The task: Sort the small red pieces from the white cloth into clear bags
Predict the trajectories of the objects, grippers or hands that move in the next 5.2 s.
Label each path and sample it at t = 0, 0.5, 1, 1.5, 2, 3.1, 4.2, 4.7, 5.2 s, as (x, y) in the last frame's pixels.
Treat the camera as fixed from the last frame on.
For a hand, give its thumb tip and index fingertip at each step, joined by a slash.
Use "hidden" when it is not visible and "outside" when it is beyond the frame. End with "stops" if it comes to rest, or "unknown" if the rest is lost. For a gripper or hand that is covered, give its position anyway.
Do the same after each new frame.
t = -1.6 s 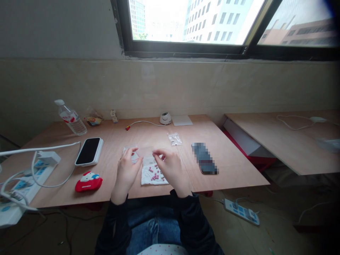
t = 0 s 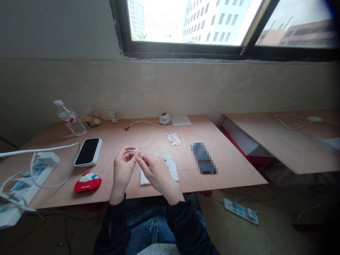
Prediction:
clear zip bag: (142, 154) (151, 152) (152, 151) (152, 152) (147, 153) (145, 155) (146, 154) (147, 160) (149, 163)
left hand: (141, 153)/(136, 150) (143, 153)/(144, 148) (146, 158)/(147, 151) (147, 159)/(148, 153) (147, 157)/(149, 159) (144, 156)/(143, 162) (142, 158)/(146, 150) (149, 166)/(151, 150) (155, 174)/(155, 154)
right hand: (139, 160)/(140, 167) (143, 157)/(141, 160) (146, 158)/(143, 161) (146, 158)/(143, 162) (150, 156)/(146, 162) (147, 158)/(147, 166) (150, 160)/(150, 148) (148, 164)/(147, 155) (150, 167)/(150, 161)

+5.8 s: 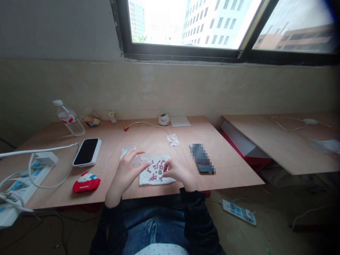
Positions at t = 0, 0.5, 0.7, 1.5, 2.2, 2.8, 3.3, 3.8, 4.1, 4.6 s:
left hand: (148, 163)/(146, 154) (149, 161)/(146, 153) (148, 161)/(145, 153) (155, 166)/(155, 161) (151, 163)/(148, 155) (151, 163)/(148, 156) (150, 164)/(147, 157) (150, 163)/(147, 157) (148, 161)/(145, 155) (148, 160)/(145, 154)

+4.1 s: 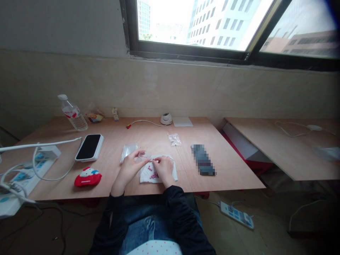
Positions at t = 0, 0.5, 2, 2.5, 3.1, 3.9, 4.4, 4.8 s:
left hand: (150, 159)/(147, 153) (150, 158)/(147, 152) (150, 160)/(147, 153) (150, 159)/(148, 153) (151, 160)/(149, 154) (151, 160)/(150, 153) (150, 157)/(146, 147) (147, 154)/(144, 143)
right hand: (154, 161)/(155, 161) (155, 160)/(155, 160) (154, 155)/(153, 156) (153, 156)/(153, 155) (150, 163)/(151, 163) (151, 153)/(150, 152) (155, 152)/(152, 152) (153, 153)/(146, 153)

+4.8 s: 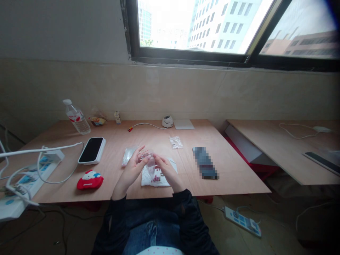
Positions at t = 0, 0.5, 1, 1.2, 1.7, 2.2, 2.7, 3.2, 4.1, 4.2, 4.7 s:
left hand: (149, 157)/(146, 146) (148, 161)/(148, 146) (150, 156)/(150, 152) (149, 156)/(147, 156) (149, 156)/(146, 157) (149, 156)/(147, 157) (149, 155)/(149, 155) (151, 156)/(151, 157) stops
right hand: (154, 156)/(148, 156) (151, 161)/(148, 157) (156, 156)/(155, 156) (158, 155)/(156, 155) (160, 153)/(158, 153) (160, 153)/(159, 154) (157, 155)/(155, 155) (157, 155)/(156, 155) (157, 155)/(155, 156) stops

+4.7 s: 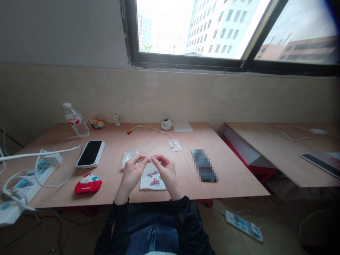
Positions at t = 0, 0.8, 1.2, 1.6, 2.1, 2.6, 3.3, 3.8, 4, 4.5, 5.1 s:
clear zip bag: (150, 164) (150, 164) (150, 165) (151, 166) (150, 165) (152, 166) (155, 165) (159, 163) (171, 154) (175, 146) (174, 144)
left hand: (149, 159)/(150, 161) (150, 159)/(150, 160) (150, 159)/(153, 159) (151, 160)/(154, 160) (151, 160)/(155, 158) (153, 160)/(154, 160) (153, 161)/(151, 164) (153, 159)/(153, 159) (147, 156)/(146, 154) (131, 159)/(129, 157) (131, 162)/(127, 159)
right hand: (153, 158)/(152, 160) (154, 158)/(152, 159) (152, 160)/(151, 160) (153, 159)/(152, 160) (152, 159)/(152, 159) (155, 158)/(154, 159) (161, 156)/(157, 160) (163, 160)/(162, 161) (176, 155)/(175, 154) (178, 146)/(176, 141) (174, 144)/(182, 137)

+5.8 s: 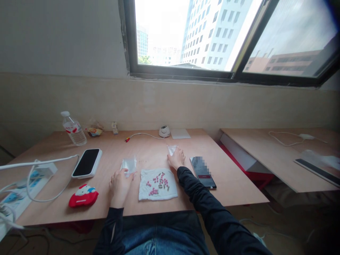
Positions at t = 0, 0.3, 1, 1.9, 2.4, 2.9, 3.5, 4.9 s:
clear zip bag: (129, 166) (129, 166) (129, 167) (130, 165) (153, 152) (158, 152) (152, 156) (156, 161)
left hand: (132, 173)/(128, 171) (132, 174)/(128, 172) (132, 176)/(130, 175) (130, 165)/(123, 162) (148, 153)/(146, 155) (158, 160)/(158, 160) (154, 159)/(154, 163) (156, 159)/(154, 168)
right hand: (170, 155)/(178, 147) (156, 158)/(155, 154) (136, 173)/(134, 172) (139, 162)/(140, 157) (156, 155)/(158, 153) (159, 157)/(157, 156) (156, 159)/(153, 159) (157, 160)/(155, 170)

